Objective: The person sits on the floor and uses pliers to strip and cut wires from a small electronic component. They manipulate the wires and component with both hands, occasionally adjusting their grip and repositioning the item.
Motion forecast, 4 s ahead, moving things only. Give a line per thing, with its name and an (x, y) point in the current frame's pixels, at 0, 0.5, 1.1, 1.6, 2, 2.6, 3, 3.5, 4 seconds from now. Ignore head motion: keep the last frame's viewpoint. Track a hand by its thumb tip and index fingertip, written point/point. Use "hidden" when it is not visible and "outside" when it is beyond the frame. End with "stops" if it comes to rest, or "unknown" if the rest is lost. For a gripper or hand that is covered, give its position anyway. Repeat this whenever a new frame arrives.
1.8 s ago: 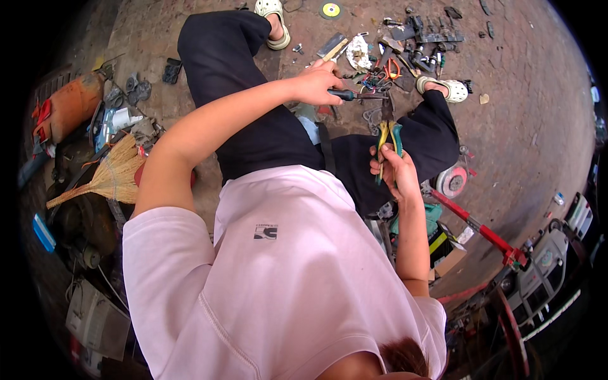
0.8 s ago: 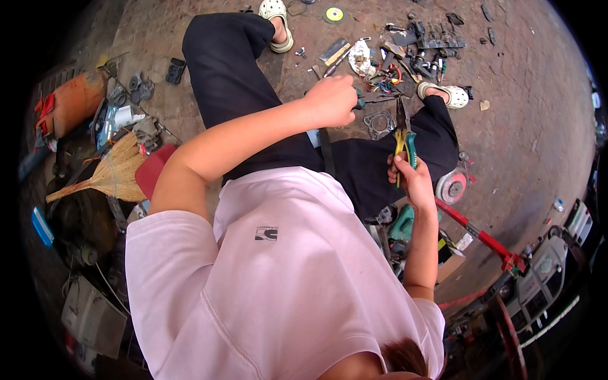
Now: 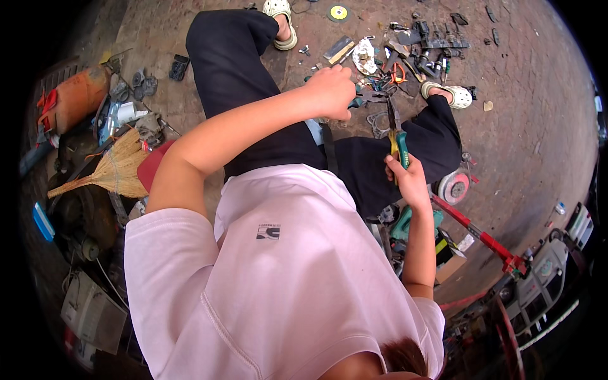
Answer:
yellow and green combination pliers: (396, 136) (386, 141) (382, 137) (388, 138) (386, 141) (406, 151) (418, 160) (412, 139) (399, 127)
teal and black long-nose pliers: (361, 98) (354, 102) (353, 87) (361, 89) (357, 89) (387, 96) (402, 104) (383, 82) (365, 73)
small electronic component with colored wires: (382, 88) (373, 95) (374, 90) (383, 84) (381, 83) (413, 88) (421, 88) (411, 70) (392, 62)
left hand: (343, 114)/(338, 98) (342, 110)/(338, 92) (331, 86)/(338, 77) (337, 89)/(344, 76) (333, 93)/(337, 78) (380, 108)/(380, 86) (397, 113)/(403, 91) (378, 92)/(378, 71) (357, 81)/(357, 60)
right hand: (388, 157)/(389, 166) (378, 161)/(381, 170) (377, 155)/(377, 166) (385, 158)/(381, 165) (390, 162)/(386, 176) (402, 181)/(393, 190) (409, 202)/(395, 202) (440, 176)/(392, 142) (370, 171)/(394, 135)

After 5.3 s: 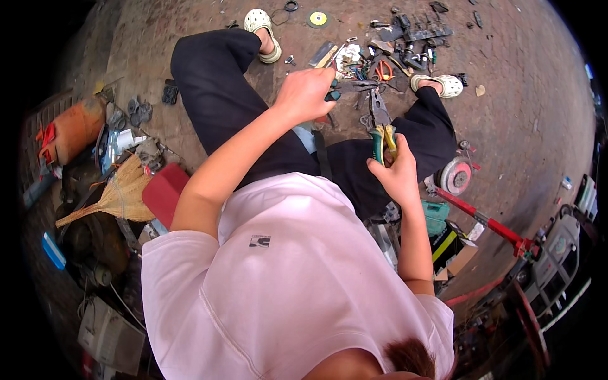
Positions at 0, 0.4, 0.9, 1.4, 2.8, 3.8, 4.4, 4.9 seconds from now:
yellow and green combination pliers: (383, 129) (383, 134) (378, 130) (383, 121) (382, 118) (391, 124) (380, 110) (379, 107)
teal and black long-nose pliers: (340, 88) (342, 94) (339, 82) (338, 81) (344, 90) (345, 104) (334, 90) (333, 82)
small electronic component with colored wires: (363, 75) (368, 78) (362, 64) (360, 62) (359, 76) (360, 91) (350, 92) (353, 83)
left hand: (329, 98)/(326, 81) (333, 103)/(328, 87) (332, 94)/(323, 80) (327, 92)/(322, 77) (332, 105)/(330, 79) (342, 119)/(325, 110) (322, 89)/(325, 77) (319, 90)/(319, 79)
right hand: (372, 161)/(388, 142) (371, 170)/(380, 145) (381, 161)/(366, 138) (372, 163)/(374, 137) (386, 146)/(390, 127) (404, 145)/(403, 137) (397, 130)/(396, 122) (388, 129)/(391, 121)

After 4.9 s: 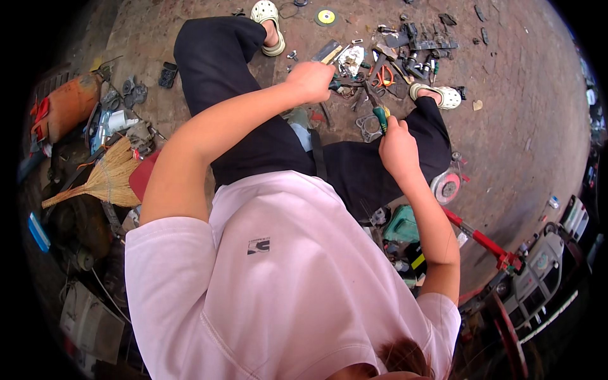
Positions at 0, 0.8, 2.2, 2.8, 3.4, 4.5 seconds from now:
yellow and green combination pliers: (380, 112) (376, 132) (384, 132) (385, 130) (381, 120) (380, 125)
teal and black long-nose pliers: (337, 83) (340, 90) (315, 120) (333, 109) (344, 103) (351, 87)
small electronic component with colored wires: (357, 85) (362, 92) (340, 110) (348, 104) (363, 99) (376, 78)
left hand: (321, 88)/(323, 78) (319, 93)/(325, 80) (312, 129)/(312, 138) (315, 124)/(309, 116) (325, 106)/(328, 90) (333, 97)/(332, 82)
right hand: (387, 136)/(390, 127) (375, 158)/(373, 151) (400, 150)/(396, 145) (399, 147)/(399, 141) (398, 136)/(397, 128) (381, 150)/(384, 143)

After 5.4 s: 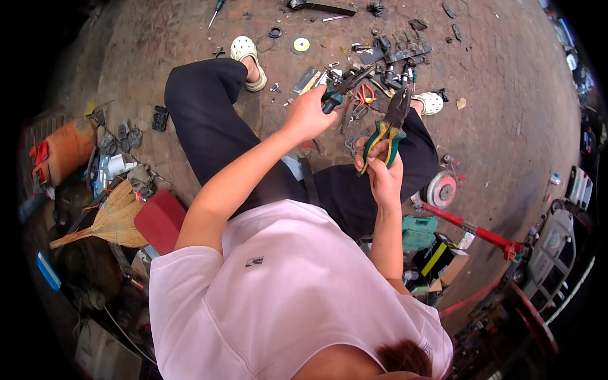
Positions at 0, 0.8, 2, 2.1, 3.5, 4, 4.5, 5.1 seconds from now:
yellow and green combination pliers: (389, 129) (356, 31) (357, 59) (356, 68) (366, 126) (397, 121) (375, 123) (372, 129)
teal and black long-nose pliers: (337, 93) (304, 57) (311, 67) (312, 66) (306, 149) (296, 115) (302, 126) (309, 140)
small electronic component with colored wires: (337, 74) (337, 74) (337, 74) (337, 74) (355, 117) (392, 108) (355, 126) (322, 107)
left hand: (331, 112)/(324, 97) (308, 74)/(304, 72) (311, 83)/(307, 78) (311, 83)/(307, 78) (286, 162)/(293, 138) (300, 127)/(283, 110) (327, 123)/(351, 102) (313, 110)/(304, 118)
right hand: (370, 159)/(373, 153) (352, 42)/(349, 39) (350, 69)/(348, 62) (348, 80)/(346, 71) (363, 123)/(356, 117) (400, 122)/(393, 120) (371, 132)/(366, 133) (366, 153)/(368, 156)

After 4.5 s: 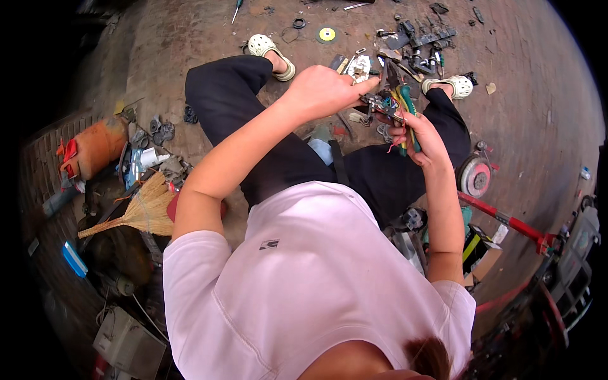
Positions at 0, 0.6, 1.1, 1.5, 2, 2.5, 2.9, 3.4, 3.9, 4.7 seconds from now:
yellow and green combination pliers: (403, 101) (400, 108) (387, 122) (388, 131) (400, 124) (390, 93) (391, 88) (386, 89) (386, 83) (388, 71)
teal and black long-nose pliers: (330, 107) (338, 120) (341, 125) (344, 129) (339, 111) (345, 121) (346, 130) (347, 132) (306, 119) (337, 141)
small electronic component with colored wires: (382, 103) (348, 87) (350, 91) (352, 95) (350, 85) (362, 101) (359, 88) (349, 78) (349, 79) (354, 93)
left hand: (354, 102)/(376, 81) (341, 90)/(332, 100) (341, 98)/(329, 99) (343, 103)/(329, 101) (332, 100)/(334, 90) (333, 105)/(346, 97) (350, 105)/(339, 104) (345, 87)/(341, 105) (333, 76)/(329, 104) (348, 98)/(339, 117)
right hand: (398, 109)/(394, 112) (395, 131)/(398, 136) (392, 151)/(396, 145) (391, 158)/(394, 157) (395, 153)/(390, 154) (375, 112)/(368, 115) (378, 109)/(373, 110) (373, 116)/(369, 117) (371, 110)/(365, 111) (363, 97)/(364, 95)

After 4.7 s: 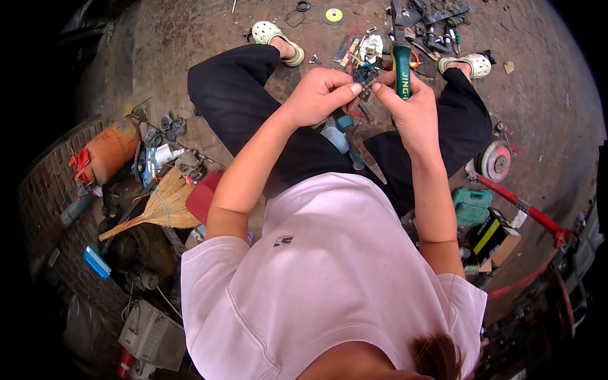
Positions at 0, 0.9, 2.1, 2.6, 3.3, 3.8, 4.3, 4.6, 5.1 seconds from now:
yellow and green combination pliers: (401, 57) (389, 116) (430, 108) (395, 114) (391, 117) (392, 130) (392, 129) (393, 129) (399, 130)
teal and black long-nose pliers: (350, 135) (341, 119) (303, 97) (280, 91) (350, 120) (356, 124) (354, 121) (352, 123) (340, 117)
small electronic component with colored wires: (366, 81) (343, 61) (307, 55) (318, 53) (346, 73) (354, 74) stops
left hand: (358, 88)/(351, 108) (339, 75)/(333, 96) (299, 53)/(300, 81) (297, 48)/(294, 86) (353, 80)/(336, 99) (355, 84)/(340, 99) (353, 88)/(338, 93) (350, 89)/(337, 93) (351, 92)/(329, 90)
right hand: (375, 86)/(376, 83) (392, 148)/(390, 152) (425, 133)/(427, 142) (398, 144)/(400, 154) (400, 148)/(393, 154) (398, 164)/(397, 162) (398, 164)/(401, 167) (397, 164)/(403, 168) (409, 162)/(403, 158)

